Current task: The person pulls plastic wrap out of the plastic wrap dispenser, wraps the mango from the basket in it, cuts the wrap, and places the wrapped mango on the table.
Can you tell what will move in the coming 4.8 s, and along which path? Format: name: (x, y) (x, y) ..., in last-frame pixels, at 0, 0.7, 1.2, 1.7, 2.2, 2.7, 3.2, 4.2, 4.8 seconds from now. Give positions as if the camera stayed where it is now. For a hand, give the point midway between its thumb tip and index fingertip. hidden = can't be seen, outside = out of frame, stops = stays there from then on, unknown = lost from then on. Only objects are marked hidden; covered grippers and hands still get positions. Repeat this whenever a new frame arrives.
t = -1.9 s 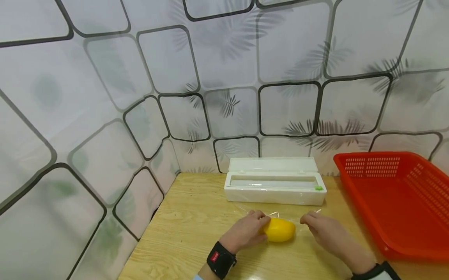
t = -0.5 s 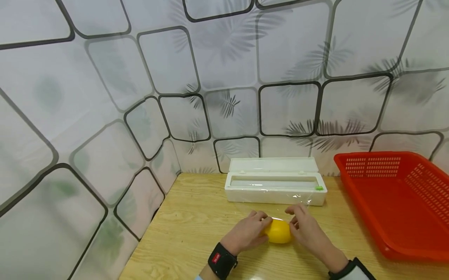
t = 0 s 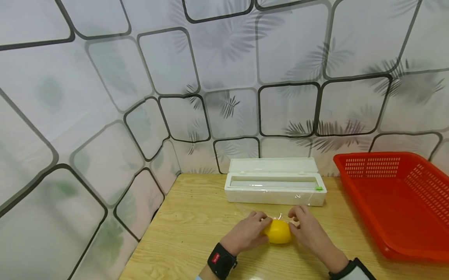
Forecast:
yellow mango: (279, 232) (279, 231) (278, 231) (277, 228) (277, 228) (279, 225) (278, 223) stops
left hand: (271, 230) (271, 228) (269, 229) (267, 226) (270, 225) (269, 220) (268, 215) stops
right hand: (288, 220) (288, 227) (288, 232) (285, 230) (285, 226) (285, 223) (286, 218) stops

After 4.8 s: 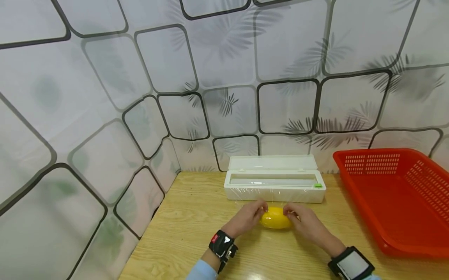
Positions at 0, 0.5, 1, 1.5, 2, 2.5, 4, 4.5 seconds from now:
right hand: (285, 214) (285, 219) (283, 219) (284, 220) (282, 214) (282, 210) (282, 205) (282, 205)

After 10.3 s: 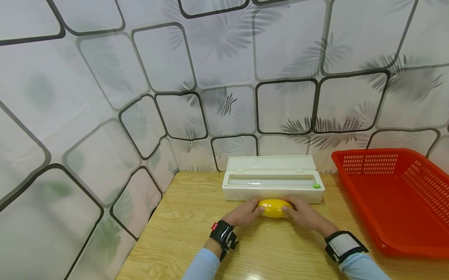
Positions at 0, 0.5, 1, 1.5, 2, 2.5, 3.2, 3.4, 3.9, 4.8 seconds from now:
right hand: (280, 204) (280, 203) (280, 204) (280, 205) (278, 214) (281, 209) (282, 207) stops

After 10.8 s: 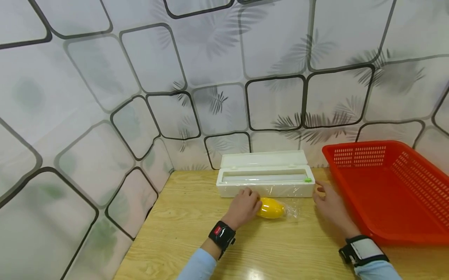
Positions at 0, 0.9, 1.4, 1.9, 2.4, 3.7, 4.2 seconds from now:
clear plastic wrap sheet: (278, 205) (288, 209) stops
green sliding cutter: (308, 180) (309, 181) (309, 183) (298, 182) hidden (295, 181) (289, 181)
left hand: (259, 200) (309, 180) (303, 184) (300, 184) (294, 182) (291, 182) (284, 182)
right hand: (315, 186) (316, 184) (315, 184) (312, 184) (305, 186) (305, 181) (305, 180)

